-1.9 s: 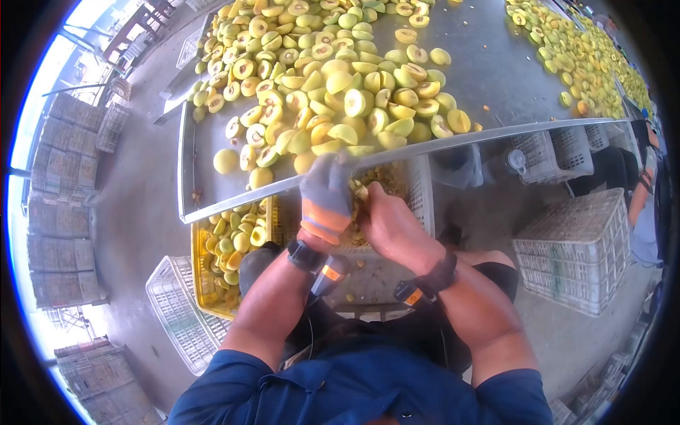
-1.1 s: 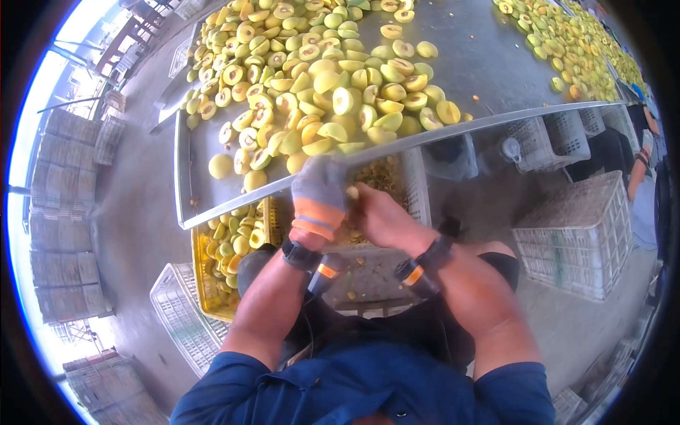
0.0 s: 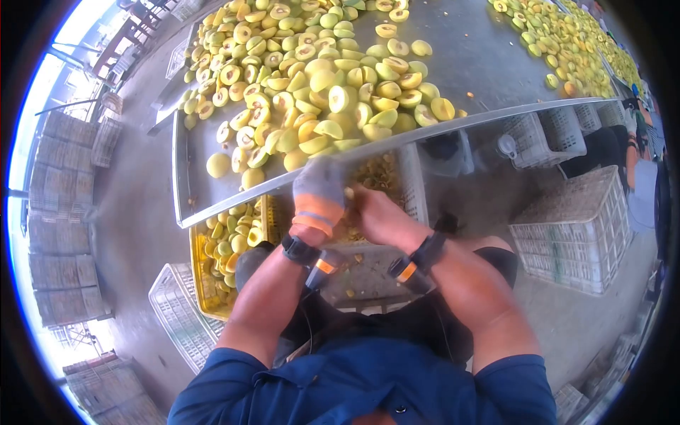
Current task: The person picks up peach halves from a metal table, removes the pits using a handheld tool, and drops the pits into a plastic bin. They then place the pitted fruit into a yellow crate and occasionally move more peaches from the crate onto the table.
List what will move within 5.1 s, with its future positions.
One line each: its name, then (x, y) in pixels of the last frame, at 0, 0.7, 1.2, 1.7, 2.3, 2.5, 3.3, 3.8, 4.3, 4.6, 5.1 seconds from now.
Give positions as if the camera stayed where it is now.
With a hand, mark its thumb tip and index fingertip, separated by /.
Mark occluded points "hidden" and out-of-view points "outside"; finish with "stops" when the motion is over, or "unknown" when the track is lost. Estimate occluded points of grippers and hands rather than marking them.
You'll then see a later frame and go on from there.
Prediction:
wooden-handled pitting tool: (350, 193) (349, 199) (343, 207) (365, 211) (354, 220) (331, 215) (320, 195) (326, 217) (331, 229) (327, 231) (324, 240)
yellow peach half: hidden (340, 180) (339, 180) (229, 234) hidden hidden hidden hidden hidden hidden hidden
yellow peach half: (240, 159) (240, 159) (240, 159) (240, 159) (240, 159) (240, 159) (219, 174) (298, 203) (314, 214) stops
left hand: (337, 161)/(335, 168) (330, 157)/(331, 152) (340, 161)/(340, 154) (223, 224)/(224, 216) (207, 231)/(205, 226) (210, 199)/(205, 191) (219, 171)/(223, 163) (300, 222)/(297, 185) (316, 220)/(315, 192) (305, 212)/(299, 191) (305, 200)/(310, 193)
right hand: (351, 211)/(356, 200) (341, 215)/(337, 210) (335, 226)/(335, 228) (361, 222)/(369, 215) (351, 231)/(364, 227) (331, 229)/(343, 225) (316, 216)/(320, 208) (324, 235)/(330, 222) (334, 245)/(339, 234) (324, 250)/(327, 239) (315, 261)/(315, 259)

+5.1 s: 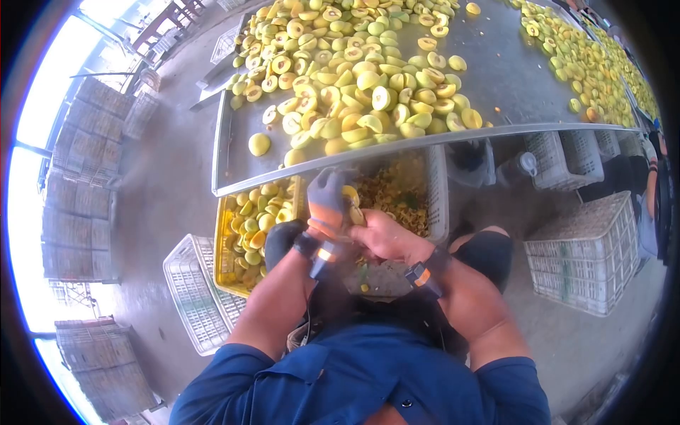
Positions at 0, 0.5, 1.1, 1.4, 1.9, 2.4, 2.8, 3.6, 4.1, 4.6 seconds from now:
wooden-handled pitting tool: (357, 216) (350, 212) (372, 192) (369, 185) (364, 182) (370, 192) (361, 205) (356, 219) (384, 198) (361, 195)
yellow peach half: (350, 197) (341, 183) hidden hidden hidden hidden hidden hidden hidden hidden
yellow peach half: (294, 158) (294, 158) (294, 158) (304, 156) (317, 169) (348, 186) (346, 195) (356, 193) hidden hidden
left hand: (345, 179)/(349, 173) (339, 183)/(337, 160) (229, 183)/(224, 184) (309, 151)/(292, 142) (301, 163)/(307, 146) (338, 180)/(348, 165) (346, 192)/(349, 169) (354, 191)/(362, 171) (243, 189)/(240, 183) (305, 148)/(298, 141)
right hand: (346, 234)/(345, 234) (343, 227)/(350, 232) (361, 203)/(367, 213) (359, 194)/(360, 201) (353, 195)/(356, 194) (364, 204)/(369, 196) (362, 220)/(367, 210) (349, 235)/(352, 239) (370, 209)/(375, 217) (355, 206)/(359, 202)

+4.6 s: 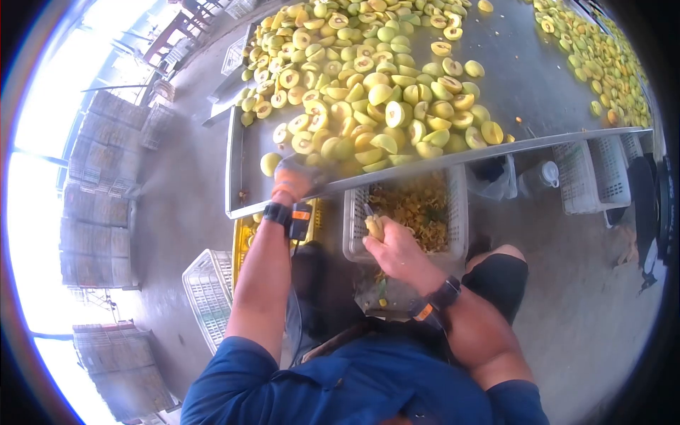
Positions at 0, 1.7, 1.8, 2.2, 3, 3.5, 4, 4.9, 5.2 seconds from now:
wooden-handled pitting tool: (374, 225) (379, 237) (374, 243) (368, 256) (380, 232) (374, 216) (384, 222) (389, 234) (385, 234)
yellow peach half: (316, 163) (366, 220) (362, 225) (371, 230) hidden hidden hidden hidden hidden
yellow peach half: (311, 168) (311, 168) (311, 168) (311, 168) (311, 168) (324, 168) (376, 209) (341, 222) hidden
left hand: (317, 169)/(310, 161) (361, 222)/(365, 206) (357, 220)/(360, 202) (370, 224)/(373, 208) (292, 173)/(282, 156) (323, 174)/(316, 158) (369, 206)/(365, 186) (335, 204)/(343, 190) (267, 213)/(265, 213)
right hand: (368, 237)/(372, 231) (373, 255)/(372, 248) (371, 258)/(370, 253) (362, 274)/(363, 280) (373, 248)/(375, 248) (370, 228)/(373, 220) (380, 239)/(380, 227) (379, 253)/(382, 260) (376, 250)/(379, 252)

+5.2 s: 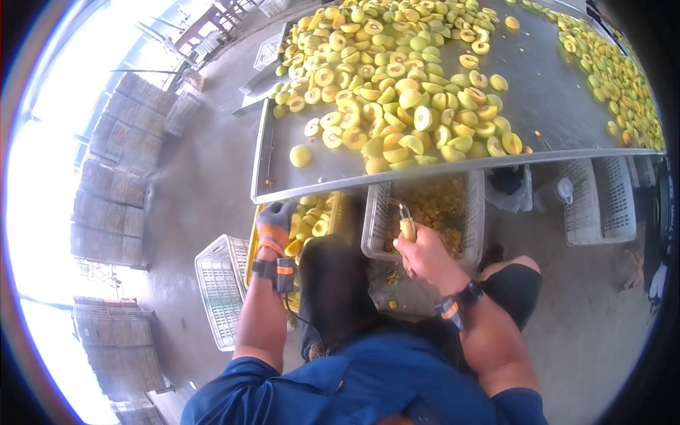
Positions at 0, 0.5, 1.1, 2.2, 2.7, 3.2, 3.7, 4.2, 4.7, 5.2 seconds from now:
wooden-handled pitting tool: (407, 226) (396, 223) (407, 217) (389, 235) (388, 241) (413, 221) (401, 226) (399, 220) (423, 207) (424, 220)
round yellow peach half: (301, 156) (301, 152) (389, 199) (390, 211) (388, 214) (332, 204) hidden hidden hidden hidden
yellow peach half: (354, 138) (354, 138) (354, 138) (354, 138) (354, 138) (354, 138) (354, 138) (350, 144) (399, 203) (400, 205)
left hand: (294, 199)/(291, 199) (307, 149)/(304, 140) (384, 206)/(391, 181) (388, 204)/(391, 186) (394, 209)/(387, 186) (327, 194)/(332, 187) (325, 154)/(316, 138) (353, 149)/(348, 137) (405, 214)/(406, 190) (405, 218)/(406, 194)
right hand: (397, 241)/(400, 244) (389, 234)/(393, 234) (401, 231)/(403, 223) (380, 253)/(376, 257) (379, 261)/(382, 264) (400, 235)/(404, 241) (394, 238)/(397, 236) (396, 230)/(399, 224) (411, 212)/(419, 205) (424, 238)/(427, 228)

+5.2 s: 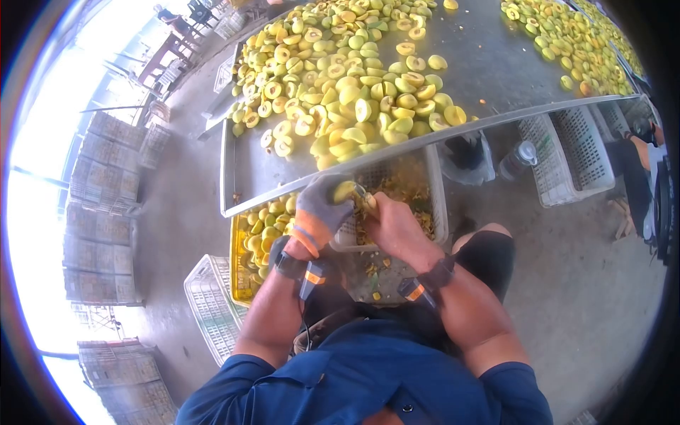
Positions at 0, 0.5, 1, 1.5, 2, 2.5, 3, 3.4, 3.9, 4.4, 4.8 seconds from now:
wooden-handled pitting tool: (368, 200) (360, 215) (355, 220) (351, 225) (380, 206) (363, 207) (362, 185) (360, 206) (358, 209) (355, 215) (359, 218)
yellow peach half: (344, 191) (346, 201) (348, 202) (349, 205) (269, 206) hidden hidden hidden hidden hidden hidden
greenish-yellow peach half: hidden hidden hidden hidden hidden hidden (326, 165) (334, 191) (343, 194) (347, 197) (358, 197)
left hand: (350, 202)/(348, 180) (345, 205)/(348, 187) (340, 193)/(342, 182) (354, 205)/(358, 187) (260, 191)/(263, 187) (286, 167)/(278, 157) (310, 159)/(325, 144) (348, 195)/(348, 179) (350, 191)/(356, 178) (343, 193)/(343, 173) (363, 193)/(367, 182)
right hand: (370, 217)/(373, 208) (355, 232)/(350, 227) (353, 234)/(351, 235) (344, 242)/(355, 247) (369, 220)/(376, 226) (357, 219)/(362, 216) (352, 199)/(355, 198) (352, 223)/(349, 218) (353, 228)/(352, 229) (349, 234)/(343, 234) (350, 236)/(350, 241)

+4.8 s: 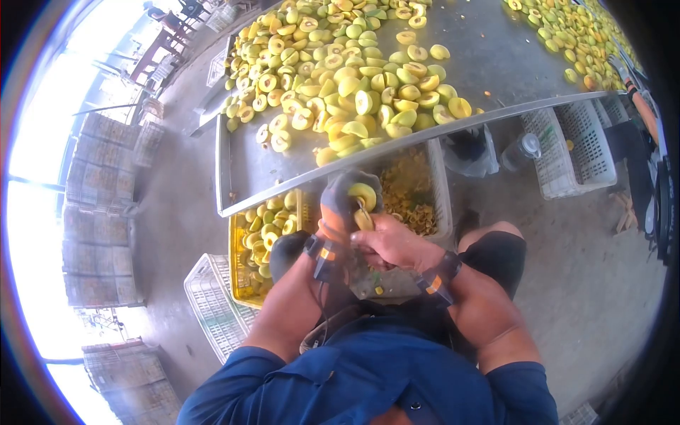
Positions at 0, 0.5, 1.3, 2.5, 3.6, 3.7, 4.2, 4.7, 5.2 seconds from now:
wooden-handled pitting tool: (363, 219) (380, 203) (366, 194) (370, 203) (365, 209) (366, 209) (366, 206) (368, 207) (368, 220)
yellow peach half: (326, 157) (326, 157) hidden (354, 191) (350, 196) (353, 196) (357, 193) (361, 194) (364, 198)
left hand: (367, 193)/(372, 180) (246, 200)/(248, 199) (339, 148)/(329, 144) (351, 180)/(354, 169) (340, 186)/(342, 174) (341, 187)/(343, 174) (345, 185)/(347, 173) (351, 188)/(353, 176) (370, 196)/(373, 178)
right hand: (355, 238)/(355, 243) (370, 217)/(378, 224) (356, 208)/(357, 212) (370, 220)/(375, 211) (369, 228)/(372, 220) (370, 228)/(373, 221) (368, 227)/(373, 220) (370, 227)/(373, 219) (362, 240)/(359, 243)

